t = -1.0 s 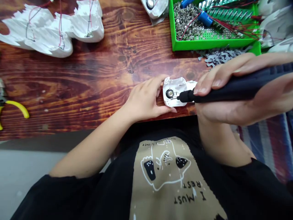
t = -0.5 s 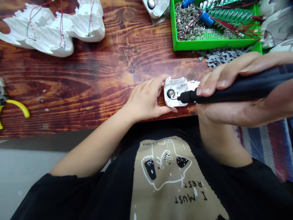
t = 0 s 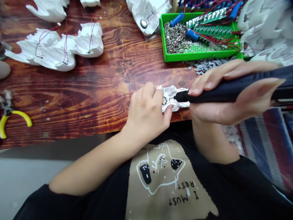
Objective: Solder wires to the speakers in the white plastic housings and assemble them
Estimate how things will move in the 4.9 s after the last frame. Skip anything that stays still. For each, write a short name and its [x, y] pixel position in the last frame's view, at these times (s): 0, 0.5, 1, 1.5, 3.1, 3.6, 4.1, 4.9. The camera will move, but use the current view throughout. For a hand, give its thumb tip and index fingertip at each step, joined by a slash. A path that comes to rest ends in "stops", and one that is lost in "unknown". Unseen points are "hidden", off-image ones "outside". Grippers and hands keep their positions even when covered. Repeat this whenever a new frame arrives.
black electric screwdriver: [238, 89] [287, 84] outside outside hidden [216, 60] [221, 55] [238, 70]
left hand: [168, 105]/[161, 104] [161, 101]/[161, 100] [161, 97]/[161, 96] [163, 86]/[159, 87] [155, 92]/[134, 82] [155, 94]/[135, 85] [156, 95]/[139, 89] [165, 98]/[150, 82]
right hand: [274, 77]/[233, 75] [273, 83]/[237, 81] outside/[244, 65] unknown

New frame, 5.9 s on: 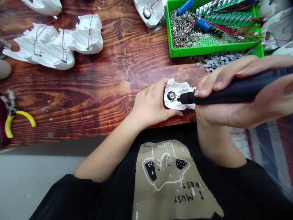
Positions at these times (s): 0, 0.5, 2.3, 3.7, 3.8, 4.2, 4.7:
black electric screwdriver: [243, 89] [237, 89] hidden hidden hidden hidden hidden
white plastic housing with speaker: [179, 95] [179, 95] [33, 32] [48, 48] stops
white plastic housing with speaker: outside outside outside [142, 24] [160, 64] [178, 88] [169, 95]
left hand: [180, 113]/[171, 83] [180, 113]/[171, 83] [75, 45]/[29, 47] [140, 59]/[119, 46] [151, 88]/[135, 70] [166, 112]/[152, 83] [134, 100]/[144, 79]
right hand: outside/[244, 76] [287, 69]/[240, 74] unknown

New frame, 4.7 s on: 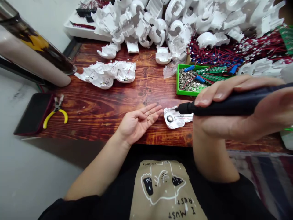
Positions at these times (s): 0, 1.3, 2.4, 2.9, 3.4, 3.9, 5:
black electric screwdriver: [240, 103] hidden [223, 116] [209, 109] [204, 109] [199, 110] [257, 89]
left hand: [147, 119]/[157, 105] [156, 117]/[154, 98] unknown

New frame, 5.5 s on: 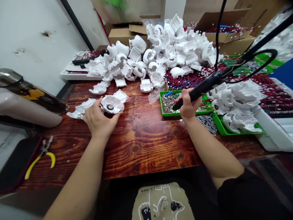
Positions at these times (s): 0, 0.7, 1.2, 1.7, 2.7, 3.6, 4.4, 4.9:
black electric screwdriver: [208, 84] [210, 85] [205, 101] [198, 116] [194, 123] [192, 133] [190, 145] [190, 145]
white plastic housing with speaker: [114, 103] [161, 138] [165, 141] stops
left hand: [121, 112]/[101, 99] [159, 154]/[150, 130] [164, 130]/[158, 118] [163, 133]/[160, 129] [161, 132]/[157, 123] [162, 138]/[162, 125] [165, 156]/[157, 132] [168, 157]/[156, 132]
right hand: [184, 90]/[185, 94] [194, 84]/[192, 91] [212, 90]/[195, 102] [206, 108]/[191, 114] [207, 118]/[189, 120] [195, 129]/[186, 127] [192, 141]/[184, 138] [191, 145]/[185, 141]

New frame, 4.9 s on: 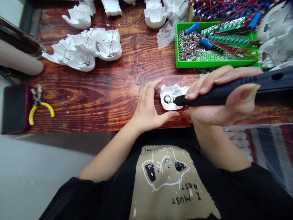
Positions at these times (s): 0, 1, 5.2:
black electric screwdriver: [236, 90] [258, 75] [270, 84]
left hand: [177, 115]/[166, 84] [165, 101]/[166, 98] [168, 100]/[165, 79]
right hand: [248, 86]/[220, 87] [233, 74]/[215, 77] unknown

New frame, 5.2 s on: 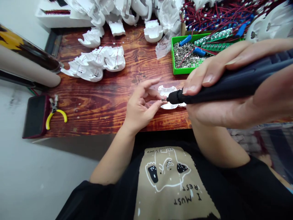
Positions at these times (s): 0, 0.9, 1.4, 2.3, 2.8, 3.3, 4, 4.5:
black electric screwdriver: [236, 83] [229, 85] [224, 83] [216, 80] [210, 80] [207, 81] [208, 77] [209, 78]
left hand: [165, 103]/[161, 84] [169, 104]/[165, 100] [170, 102]/[169, 99] [171, 118]/[163, 81] [172, 115]/[165, 85] stops

